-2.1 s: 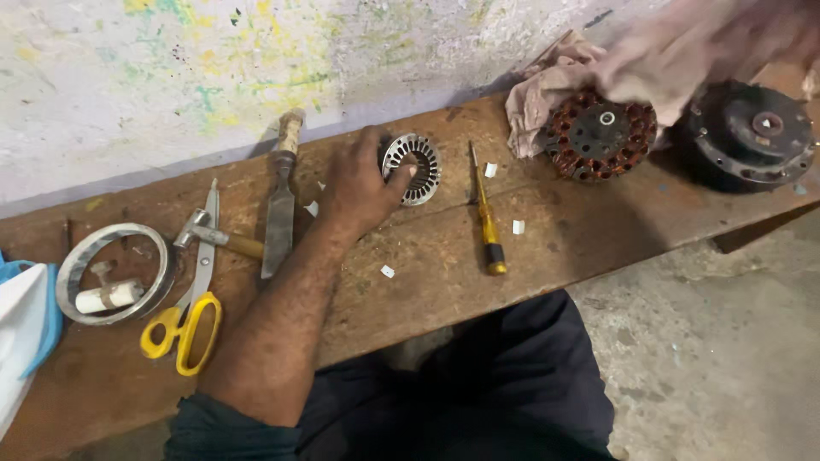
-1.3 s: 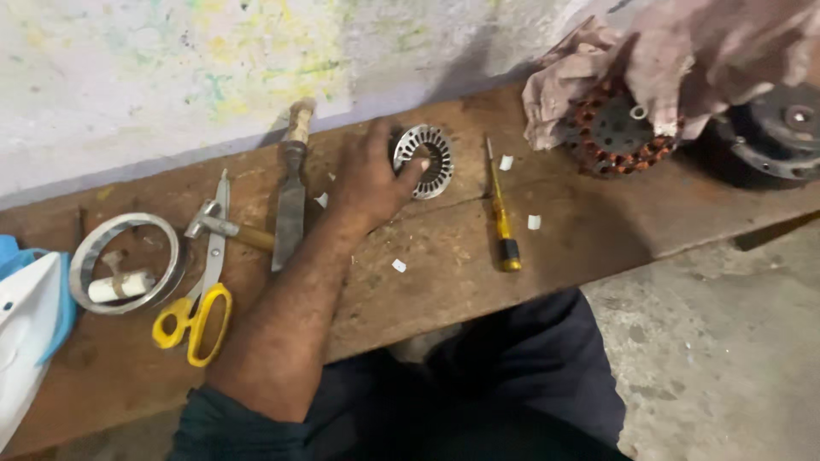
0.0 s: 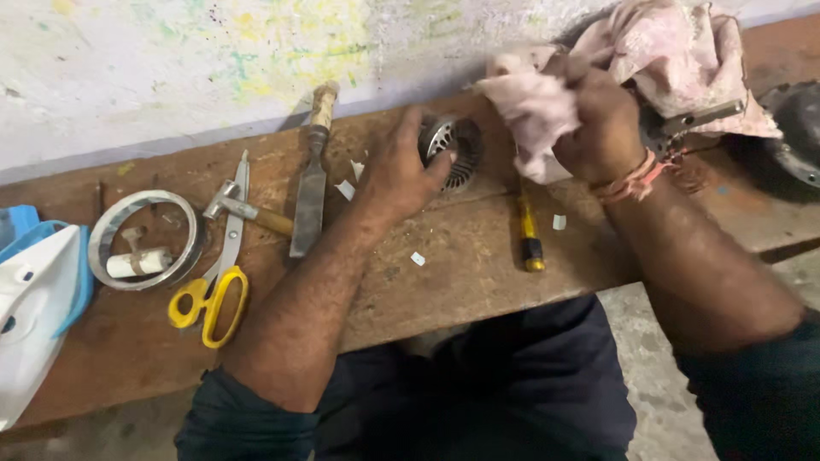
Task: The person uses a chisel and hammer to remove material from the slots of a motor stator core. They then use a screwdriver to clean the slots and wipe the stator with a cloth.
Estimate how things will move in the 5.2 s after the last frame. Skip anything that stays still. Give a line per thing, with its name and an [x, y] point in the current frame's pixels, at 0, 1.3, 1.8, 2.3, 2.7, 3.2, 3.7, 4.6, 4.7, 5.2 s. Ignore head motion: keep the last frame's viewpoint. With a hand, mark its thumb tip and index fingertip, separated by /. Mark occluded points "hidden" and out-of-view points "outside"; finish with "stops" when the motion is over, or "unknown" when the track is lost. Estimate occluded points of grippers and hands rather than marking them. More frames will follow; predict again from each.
pink embroidered cloth: [621, 64] [626, 70] [624, 73] [623, 78] [626, 78] [620, 80] [630, 75] [618, 86] [618, 82] [610, 81]
left hand: [451, 156]/[434, 122] [452, 161]/[433, 114] [456, 164]/[439, 120] [459, 162]/[450, 113] [450, 165]/[434, 126] [455, 166]/[441, 123] stops
right hand: [553, 101]/[530, 75] [511, 123]/[511, 106] [477, 132]/[482, 123] [471, 132]/[480, 125] [488, 145]/[496, 135] [466, 145]/[479, 128] [502, 113]/[504, 102] [460, 115]/[477, 116] [472, 97]/[487, 102] [466, 145]/[474, 133]

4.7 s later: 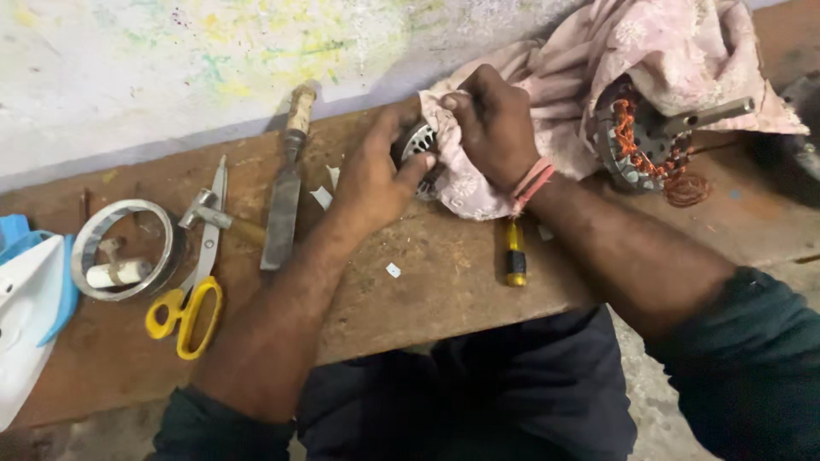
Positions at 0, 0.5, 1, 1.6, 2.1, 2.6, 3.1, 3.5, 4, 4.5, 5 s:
slotted steel stator core: [422, 156] [420, 160] [420, 159] [413, 158] [424, 155] [420, 162] [426, 158] [418, 159] [424, 161] [426, 176] [426, 158]
left hand: [425, 157]/[411, 114] [425, 161]/[415, 118] [427, 159]/[411, 114] [424, 158]/[407, 119] [426, 158]/[413, 115] [425, 159]/[400, 100] [423, 156]/[408, 116] [426, 160]/[411, 115] [421, 160]/[408, 117] [430, 170]/[418, 145] [430, 148]/[426, 120]
right hand: [450, 91]/[466, 95] [443, 144]/[451, 131] [435, 128]/[436, 125] [459, 125]/[448, 107] [462, 91]/[469, 95] [438, 133]/[447, 123] [511, 60]/[512, 71] [442, 132]/[451, 126] [494, 80]/[504, 80] [490, 108]/[492, 102] [441, 138]/[444, 133]

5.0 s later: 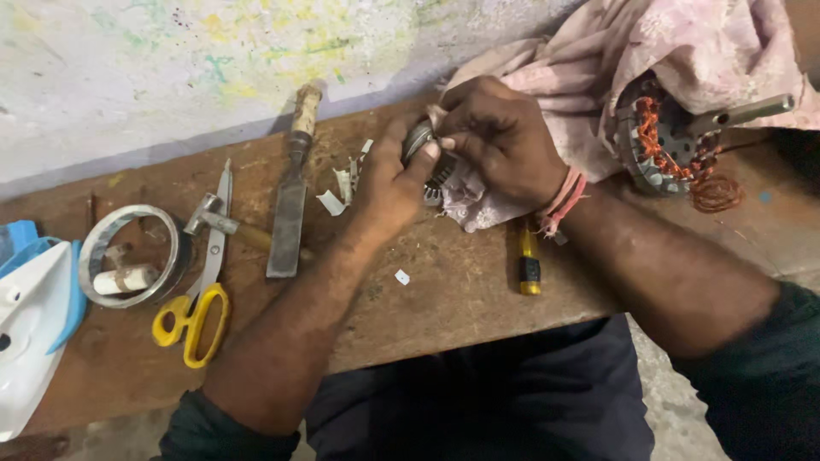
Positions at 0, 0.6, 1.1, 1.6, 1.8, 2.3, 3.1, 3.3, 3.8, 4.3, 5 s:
pink embroidered cloth: [621, 67] [619, 59] [622, 64] [627, 63] [622, 54] [600, 81] [632, 60] stops
yellow-handled screwdriver: [528, 252] [528, 252] [528, 252] [528, 252] [528, 252] [528, 252] [528, 252] [528, 252] [528, 252] [528, 252] [594, 247]
left hand: [433, 148]/[429, 118] [427, 153]/[421, 116] [436, 154]/[428, 111] [434, 153]/[429, 109] [429, 150]/[427, 112] [429, 151]/[416, 105] [431, 155]/[423, 108] [429, 153]/[421, 110] stops
right hand: [444, 139]/[448, 133] [456, 134]/[465, 129] [455, 128]/[466, 120] [445, 129]/[455, 116] [457, 126]/[460, 122] [627, 12]/[640, 1] [448, 129]/[451, 118] [457, 130]/[450, 116] [459, 130]/[449, 112] [509, 113]/[488, 90] [577, 152]/[587, 140]

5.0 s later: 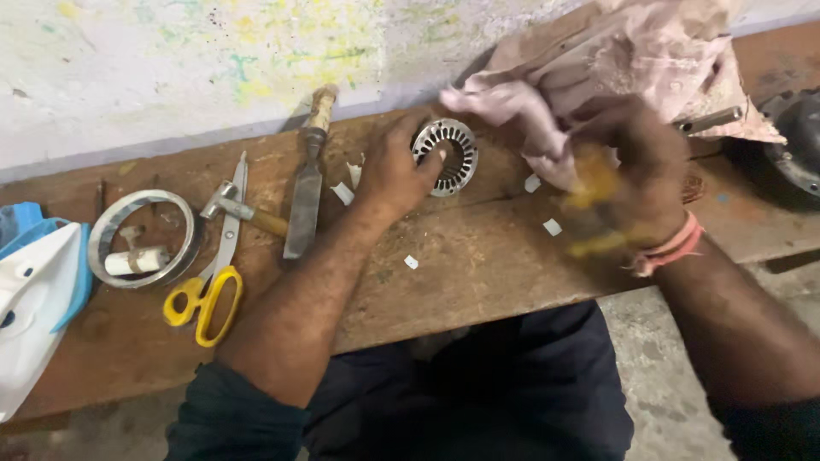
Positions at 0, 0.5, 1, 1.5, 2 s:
slotted steel stator core: [445, 156] [460, 182] stops
yellow-handled screwdriver: [592, 211] [607, 166] [602, 115] [603, 141] [593, 102]
left hand: [440, 152]/[426, 115] [453, 172]/[446, 140] [445, 169]/[442, 150] stops
right hand: [573, 145]/[580, 136] [539, 187]/[539, 179] [511, 154]/[516, 148] [504, 166]/[515, 157] [505, 145]/[511, 153]

